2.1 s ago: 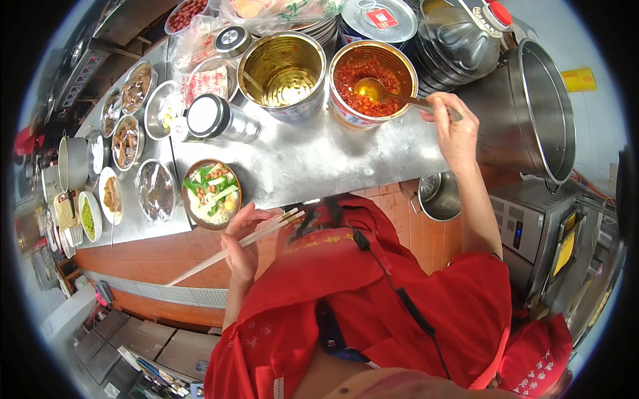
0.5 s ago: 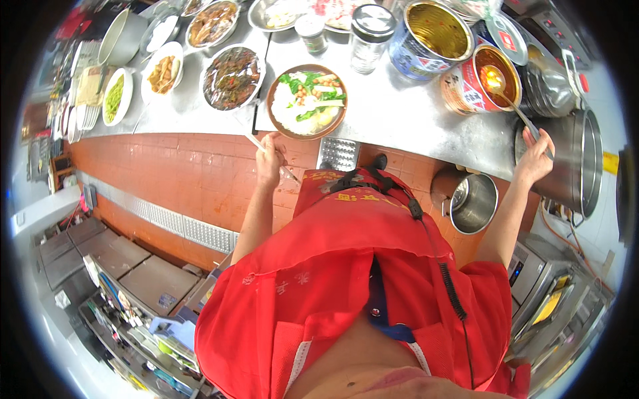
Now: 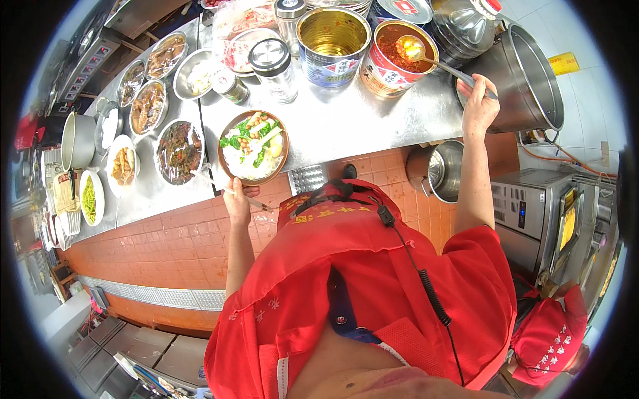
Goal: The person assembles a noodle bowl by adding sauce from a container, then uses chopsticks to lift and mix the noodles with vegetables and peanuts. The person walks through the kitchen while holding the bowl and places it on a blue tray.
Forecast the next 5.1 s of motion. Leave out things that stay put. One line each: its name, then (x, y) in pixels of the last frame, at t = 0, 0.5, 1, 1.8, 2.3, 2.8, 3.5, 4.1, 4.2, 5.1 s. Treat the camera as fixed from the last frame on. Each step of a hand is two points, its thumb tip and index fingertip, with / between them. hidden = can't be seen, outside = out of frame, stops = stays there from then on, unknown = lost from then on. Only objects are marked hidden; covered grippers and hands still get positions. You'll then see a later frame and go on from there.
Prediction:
brown bowl of noodles with greens and peanuts: (254, 147) (280, 139) (295, 137) (298, 132) (304, 126) (304, 126) (288, 129) (366, 206) (390, 229) (486, 347)
pair of long pale chopsticks: (233, 194) (256, 189) (271, 183) (267, 182) (263, 182) (395, 129) (322, 151) (423, 274) (436, 301) (439, 366)
metal chili ladle with grey handle: (445, 67) (441, 69) (428, 68) (429, 64) (434, 60) (434, 60) (434, 60) (434, 60) (434, 60) hidden
left hand: (236, 178)/(243, 175) (255, 173)/(262, 171) (274, 167)/(281, 167) (262, 165)/(270, 159) (238, 161)/(250, 154) (335, 158)/(348, 143) (245, 118)/(257, 121) (352, 184)/(379, 195) (389, 216)/(404, 221) (503, 357)/(495, 358)
right hand: (481, 79)/(474, 77) (469, 87)/(464, 84) (458, 76)/(452, 75) (449, 68)/(445, 67) (444, 88)/(450, 86) (408, 124)/(381, 135) (308, 137)/(312, 139) (424, 258)/(418, 251) (443, 287)/(435, 282) (447, 361)/(442, 361)

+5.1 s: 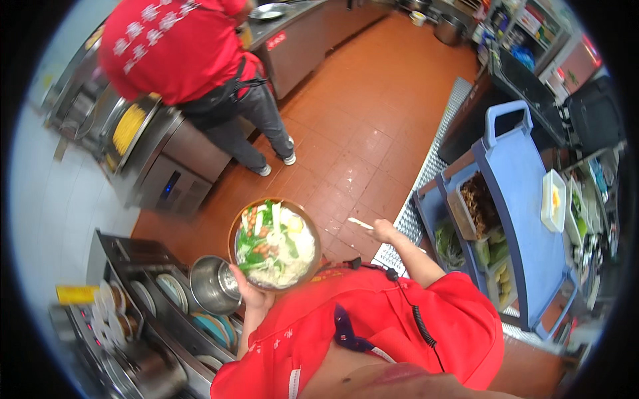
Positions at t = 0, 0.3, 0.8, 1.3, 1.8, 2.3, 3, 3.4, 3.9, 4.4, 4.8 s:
brown bowl of noodles with greens and peanuts: (275, 244) (308, 111) (376, 22) outside outside outside (520, 32) (545, 55) (567, 82) (577, 96) (587, 114)
pair of long pale chopsticks: (385, 234) (410, 191) (433, 75) (433, 38) (462, 28) (478, 14) (529, 48) (543, 70) (569, 99) (577, 113) (588, 129)
left hand: (230, 264)/(257, 240) (274, 80)/(300, 84) outside/(378, 2) outside outside outside (521, 22)/(523, 28) (545, 47)/(547, 51) (568, 74)/(569, 78) (579, 89)/(579, 93) (589, 107)/(589, 111)
right hand: (365, 234)/(375, 232) (400, 187)/(401, 198) (427, 70)/(429, 77) (429, 35)/(431, 40) (461, 25)/(460, 29) (477, 12)/(476, 14) (528, 46)/(528, 48) (544, 69)/(542, 70) (568, 98)/(567, 98) (577, 112)/(577, 113) (581, 128)/(581, 127)

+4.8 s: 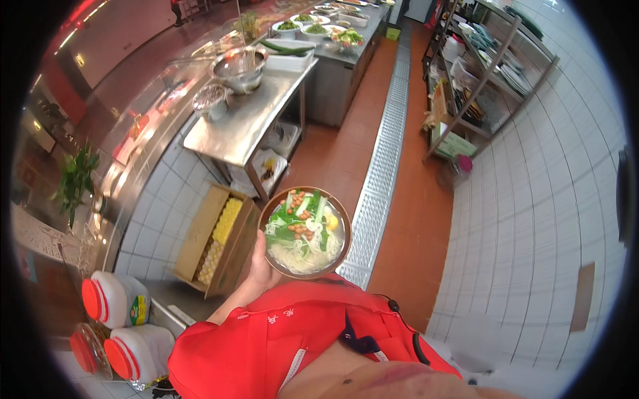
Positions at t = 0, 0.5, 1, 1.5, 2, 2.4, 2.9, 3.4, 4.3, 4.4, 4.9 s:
brown bowl of noodles with greens and peanuts: (305, 232) (365, 55) (401, 18) (410, 10) (413, 2) outside outside outside outside outside outside
pair of long pale chopsticks: (400, 254) (401, 94) (443, 110) (423, 26) (411, 2) outside outside outside outside outside outside
stainless steel fridge door: hidden hidden hidden hidden hidden hidden (363, 52) (363, 52) (389, 13) (392, 9) (397, 10)
left hand: (259, 229)/(292, 222) (344, 46)/(356, 54) (390, 10)/(398, 18) (402, 5)/(407, 10) outside/(410, 1) outside outside outside outside outside outside
right hand: (401, 322)/(401, 331) (395, 91)/(397, 96) (433, 107)/(435, 112) (425, 25)/(424, 26) (415, 4)/(411, 3) (412, 4)/(410, 4) (413, 4)/(412, 5) outside/(406, 1) outside/(391, 0) (393, 1)/(392, 1) (405, 6)/(407, 8)

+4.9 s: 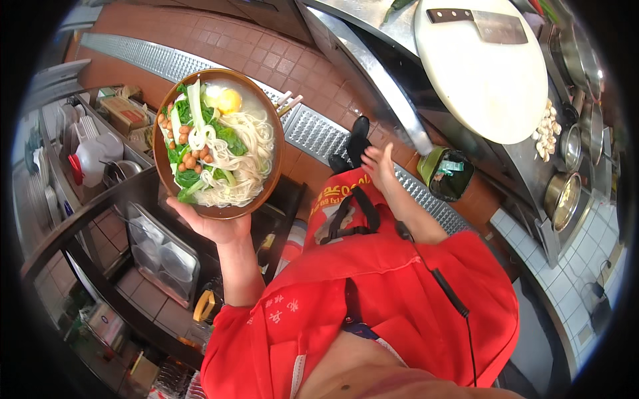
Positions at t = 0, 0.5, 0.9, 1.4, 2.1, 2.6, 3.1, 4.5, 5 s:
brown bowl of noodles with greens and peanuts: (219, 144) (218, 148) (280, 112) (326, 95) (327, 94) (330, 94) hidden (331, 93) (331, 94)
pair of long pale chopsticks: (240, 140) (251, 141) (259, 143) (307, 109) (309, 108) (312, 107) hidden (314, 105) (316, 107)
stainless steel fridge door: (364, 75) (311, 74) (263, 73) stops
left hand: (168, 196)/(183, 148) (169, 199)/(187, 158) (227, 158)/(251, 124) (298, 110)/(315, 100) (302, 106)/(318, 95) (302, 105)/(319, 95) unknown
right hand: (395, 142)/(375, 146) (305, 166)/(319, 125) (335, 143)/(339, 114) (393, 92)/(395, 96) (388, 58)/(387, 57) (403, 24)/(400, 19) (409, 33)/(407, 33) (403, 50)/(412, 49) (386, 47)/(389, 43)

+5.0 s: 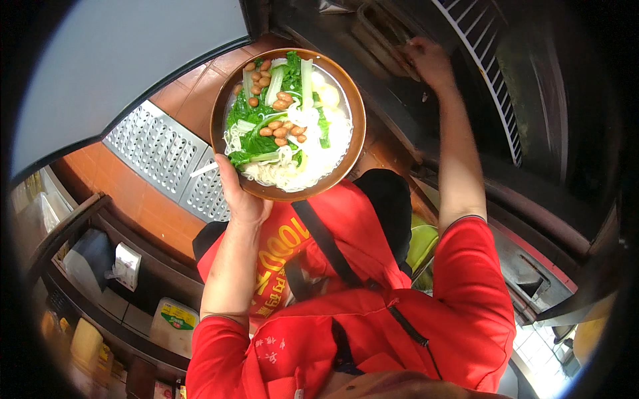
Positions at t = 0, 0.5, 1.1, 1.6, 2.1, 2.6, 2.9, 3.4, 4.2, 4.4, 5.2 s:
brown bowl of noodles with greens and peanuts: (288, 125) (288, 123) (288, 124) (288, 124) (287, 123) (286, 123) (285, 125) (286, 126) (288, 120) (289, 119) (266, 127)
pair of long pale chopsticks: (245, 155) (244, 151) (248, 155) (246, 154) (245, 154) (244, 154) (242, 155) (245, 156) (249, 151) (250, 150) (227, 163)
long steel sauce ladle: hidden hidden hidden hidden hidden hidden hidden (431, 61) (454, 77) (459, 79) (351, 156)
right hand: (407, 44)/(410, 40) (460, 31)/(468, 28) (434, 53)/(434, 55) (403, 43)/(411, 35) (395, 31)/(415, 25) (401, 25)/(408, 19) (421, 37)/(414, 25) (430, 56)/(420, 53) (477, 98)/(467, 92) (494, 124)/(482, 111) (374, 274)/(384, 237)

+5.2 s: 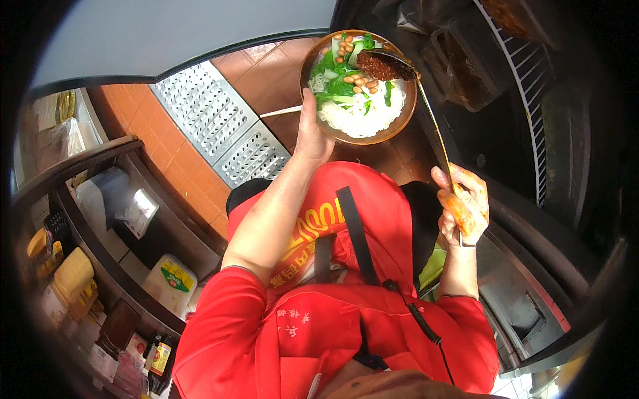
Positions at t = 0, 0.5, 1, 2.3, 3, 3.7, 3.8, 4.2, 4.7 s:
brown bowl of noodles with greens and peanuts: (358, 87) (359, 85) (367, 79) hidden hidden hidden hidden (340, 95) (252, 216)
pair of long pale chopsticks: (315, 106) (314, 103) (332, 96) hidden hidden hidden hidden (315, 118) (207, 253)
long steel sauce ladle: (429, 115) (440, 110) (452, 102) (494, 114) hidden hidden hidden hidden hidden
clear plastic container lid: hidden hidden hidden (490, 56) (490, 56) (482, 48) (480, 47) (469, 52) hidden
right hand: (434, 212)/(440, 189) (473, 191)/(463, 174) (502, 167)/(493, 158) (513, 138)/(507, 131) (449, 101)/(461, 84) (478, 69)/(494, 58) (481, 69)/(493, 57) (470, 91)/(478, 80) unknown

